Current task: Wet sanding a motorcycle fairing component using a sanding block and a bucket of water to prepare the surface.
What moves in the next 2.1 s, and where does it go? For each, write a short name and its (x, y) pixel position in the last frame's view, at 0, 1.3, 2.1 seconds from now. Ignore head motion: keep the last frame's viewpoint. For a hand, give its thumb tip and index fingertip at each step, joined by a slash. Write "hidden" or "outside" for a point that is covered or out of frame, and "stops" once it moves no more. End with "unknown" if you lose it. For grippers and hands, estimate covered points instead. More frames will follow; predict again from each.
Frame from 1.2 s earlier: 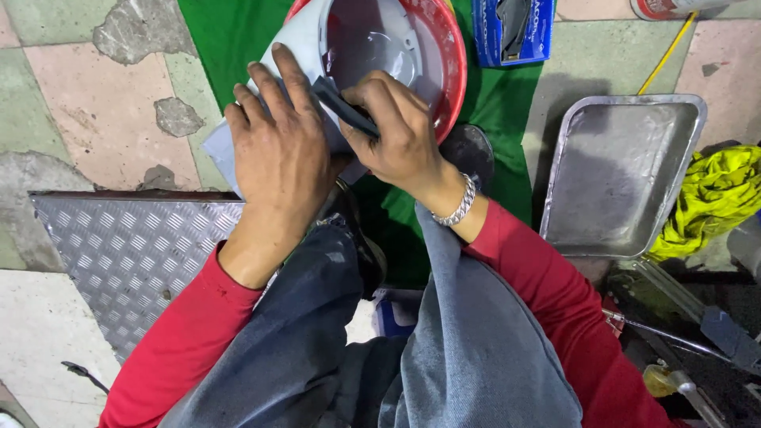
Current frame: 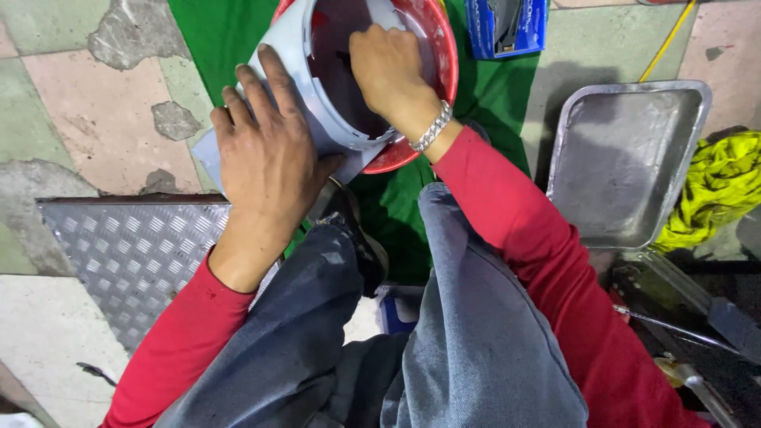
pale gray motorcycle fairing: (303, 83) (310, 89) (325, 85)
dark sanding block: hidden (372, 134) (388, 147)
left hand: (335, 152)/(258, 51) (311, 117)/(274, 66) (318, 109)/(285, 56)
right hand: (377, 64)/(370, 59) (351, 130)/(351, 115) (366, 133)/(370, 133)

